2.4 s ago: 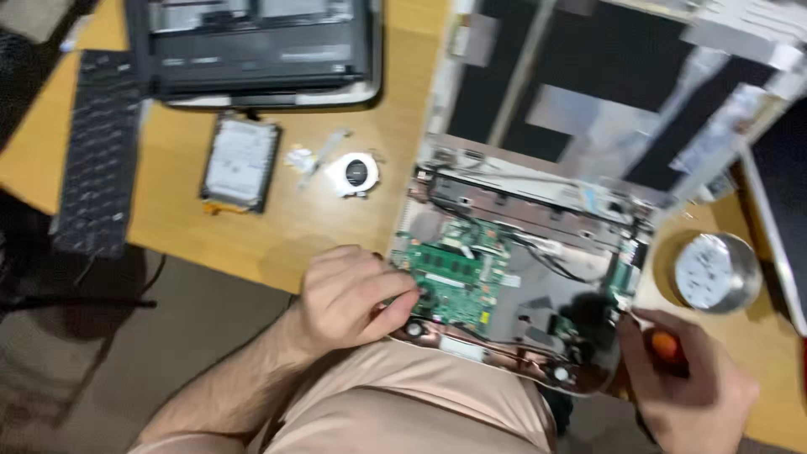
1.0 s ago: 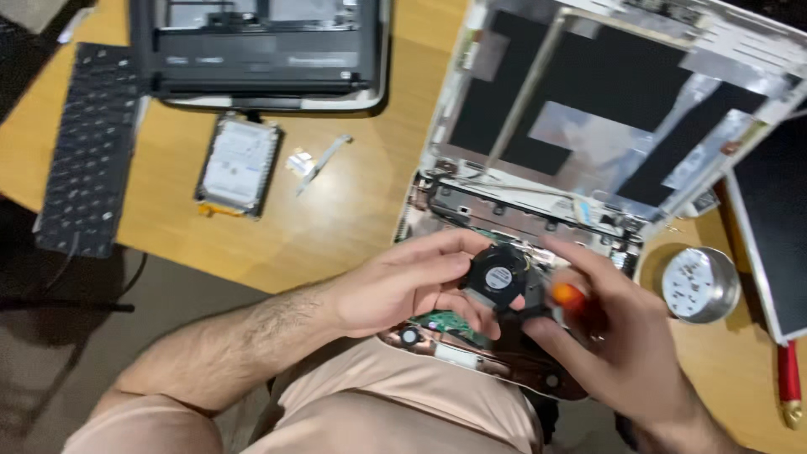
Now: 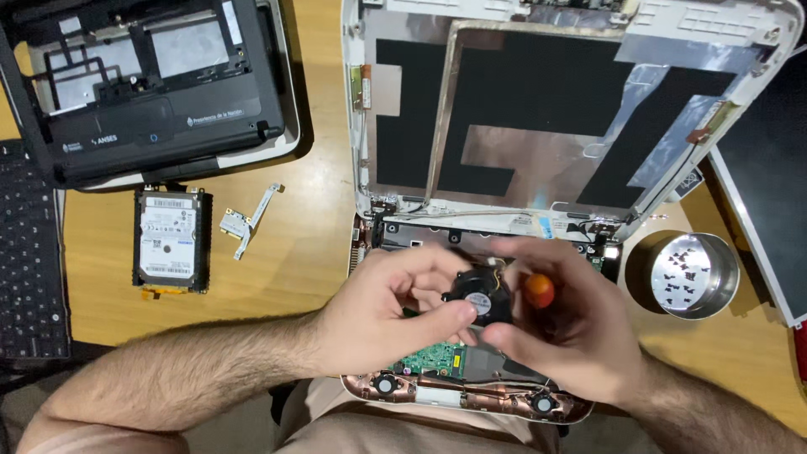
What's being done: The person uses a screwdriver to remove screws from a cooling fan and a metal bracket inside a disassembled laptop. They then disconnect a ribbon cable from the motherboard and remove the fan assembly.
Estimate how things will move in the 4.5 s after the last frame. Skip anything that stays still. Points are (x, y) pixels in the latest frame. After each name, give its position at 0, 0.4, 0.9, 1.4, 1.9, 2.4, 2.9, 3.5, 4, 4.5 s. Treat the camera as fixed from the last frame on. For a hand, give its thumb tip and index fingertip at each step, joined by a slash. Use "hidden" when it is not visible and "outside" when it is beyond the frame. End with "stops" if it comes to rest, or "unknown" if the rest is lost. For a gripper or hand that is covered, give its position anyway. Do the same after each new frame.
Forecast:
black and silver cooling fan: (480, 299) (469, 302) (469, 300) (471, 312) (478, 308) (469, 308) (475, 323) (475, 324) (485, 298) (479, 303)
red and orange screwdriver: (538, 293) (536, 302) (537, 329) (537, 315) (545, 294) (533, 323) (523, 364) (518, 370) (554, 321) (540, 303)
left hand: (472, 316)/(476, 296) (460, 302)/(448, 279) (472, 319)/(451, 246) (465, 313)/(460, 254) (451, 292)/(453, 246) (466, 318)/(458, 258) (469, 332)/(462, 277) (471, 335)/(466, 274) (467, 314)/(448, 251) (466, 306)/(471, 285)
right hand: (491, 331)/(497, 250) (484, 337)/(504, 283) (486, 339)/(508, 310) (489, 328)/(507, 308) (496, 311)/(513, 294) (483, 335)/(502, 312) (477, 336)/(497, 339) (480, 335)/(498, 343) (496, 329)/(527, 318) (486, 321)/(513, 293)

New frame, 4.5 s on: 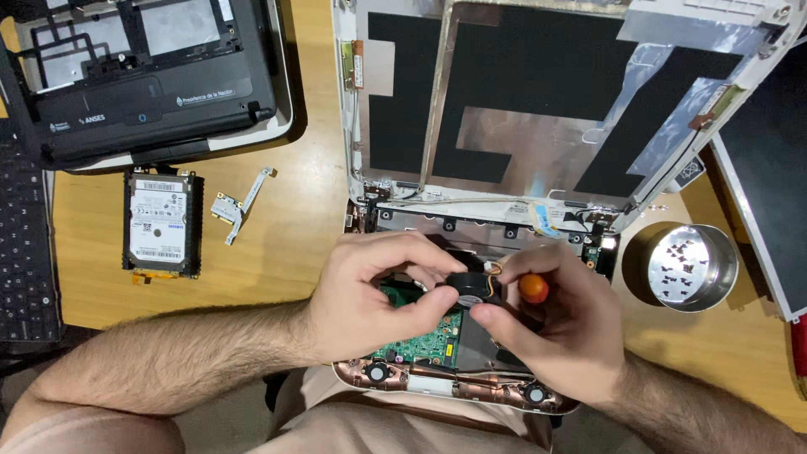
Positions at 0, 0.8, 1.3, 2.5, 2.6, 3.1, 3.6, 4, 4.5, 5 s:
black and silver cooling fan: (470, 289) (480, 280) (461, 297) (432, 311) (430, 309) (440, 306) (470, 296) (478, 299) (475, 301) (472, 302)
red and orange screwdriver: (533, 290) (535, 270) (512, 282) (590, 324) (576, 321) (577, 331) (574, 377) (543, 388) (507, 382) (595, 400)
left hand: (457, 291)/(462, 270) (463, 326)/(470, 244) (462, 311)/(443, 279) (449, 328)/(465, 287) (448, 327)/(463, 283) (453, 338)/(465, 271) (473, 330)/(488, 272) (480, 343)/(482, 272) (478, 338)/(471, 280) (479, 341)/(472, 276)
right hand: (478, 308)/(506, 280) (505, 287)/(489, 241) (500, 289)/(457, 266) (575, 330)/(585, 306) (545, 336)/(575, 304) (553, 333)/(573, 313) (559, 386)/(566, 360) (499, 382)/(534, 375) (482, 381)/(495, 377) (590, 435)/(570, 385)

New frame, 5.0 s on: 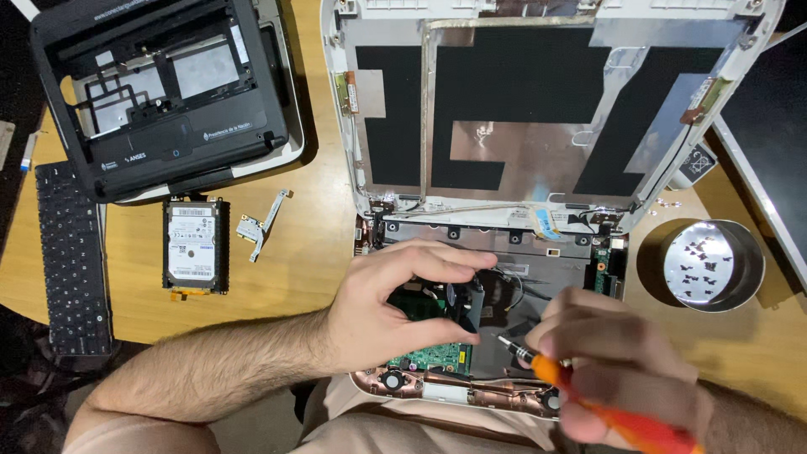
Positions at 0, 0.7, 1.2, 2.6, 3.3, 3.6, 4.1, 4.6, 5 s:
black and silver cooling fan: (464, 301) (461, 300) (456, 307) (277, 259) (264, 216) (263, 206) stops
red and orange screwdriver: (593, 396) (606, 360) (532, 293) (536, 288) (521, 301) (530, 296) (550, 293) (503, 298) (478, 289)
left hand: (480, 341)/(468, 278) (477, 337)/(469, 276) (466, 318)/(489, 294) (300, 273)/(256, 234) (279, 229)/(242, 195) (318, 243)/(279, 221) (403, 237)/(416, 247) (389, 266)/(381, 263) (391, 278)/(363, 272)
right hand: (587, 430)/(569, 382) (589, 378)/(577, 342) (484, 323)/(495, 295) (510, 287)/(517, 284) (496, 301)/(507, 297) (504, 298)/(503, 306) (554, 289)/(521, 296) (480, 311)/(490, 294) (461, 304)/(465, 302)

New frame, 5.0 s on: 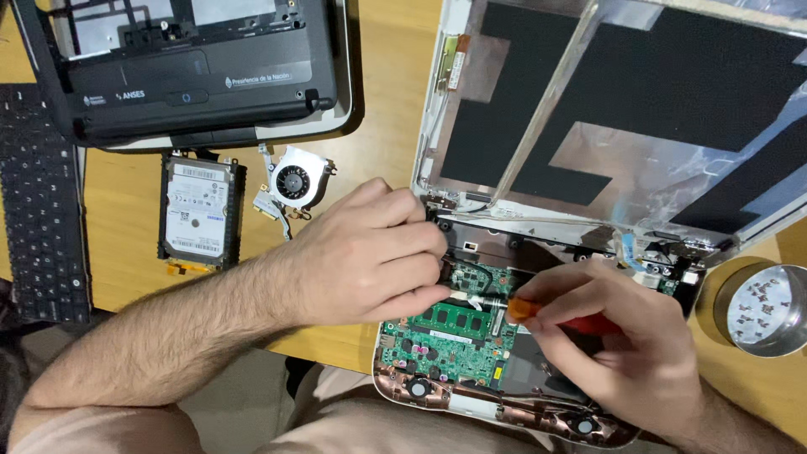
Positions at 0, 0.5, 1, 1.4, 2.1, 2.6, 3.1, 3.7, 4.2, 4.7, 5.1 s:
red and orange screwdriver: (555, 315) (542, 313) (514, 297) (487, 286) hidden hidden hidden hidden hidden (485, 294) hidden
left hand: (454, 288)/(420, 276) (451, 273)/(429, 277) (455, 275)/(446, 275) (455, 279)/(433, 279) (447, 262)/(456, 268) (458, 271)/(448, 276) (456, 273)/(444, 277) (455, 270)/(441, 279) (455, 268)/(446, 278) stops
right hand: (530, 327)/(540, 328) (507, 321)/(550, 327) (505, 299)/(503, 282) (494, 295)/(501, 283) (495, 290)/(500, 289) (486, 297)/(501, 285) (499, 291)/(496, 290) (488, 291)/(498, 293) (491, 291)/(499, 293) (511, 306)/(503, 288) (498, 295)/(500, 287)

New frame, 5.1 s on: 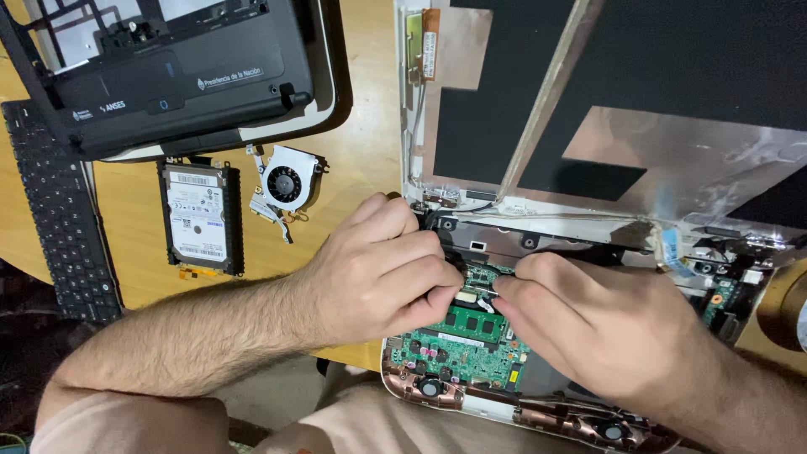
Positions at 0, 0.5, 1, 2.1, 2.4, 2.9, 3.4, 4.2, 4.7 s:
red and orange screwdriver: hidden hidden hidden hidden hidden hidden (533, 269) (559, 289) (519, 323)
left hand: (455, 265)/(445, 281) (455, 267)/(440, 279) (454, 267)/(442, 280) (453, 300)/(447, 294) (423, 303)/(392, 284) (358, 232)/(380, 243) (456, 273)/(446, 267) (453, 298)/(443, 298) (437, 292)/(429, 291)
right hand: (510, 296)/(512, 288) (501, 299)/(507, 291) (499, 295)/(503, 292) (506, 308)/(505, 284) (508, 300)/(510, 285) (505, 299)/(510, 286) (539, 287)/(547, 249) (574, 321)/(572, 289) (521, 334)/(531, 319)

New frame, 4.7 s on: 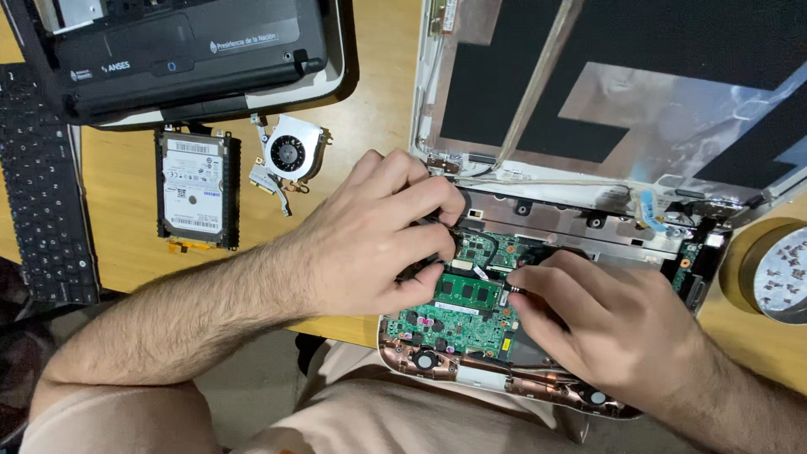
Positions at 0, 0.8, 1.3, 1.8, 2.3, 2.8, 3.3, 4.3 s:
red and orange screwdriver: (514, 289) hidden hidden hidden hidden hidden (526, 287) (523, 309)
left hand: (439, 257)/(432, 255) (453, 262)/(440, 253) (475, 273)/(434, 243) (487, 272)/(439, 242) (488, 268)/(438, 245) (490, 267)/(437, 244) (487, 271)/(432, 245) (464, 271)/(411, 250)
right hand: (515, 299)/(526, 283) (509, 288)/(518, 279) (505, 289)/(508, 273) (501, 288)/(510, 268) (498, 285)/(529, 292) (500, 284)/(532, 295) (525, 291)/(521, 274) (476, 323)/(503, 286)

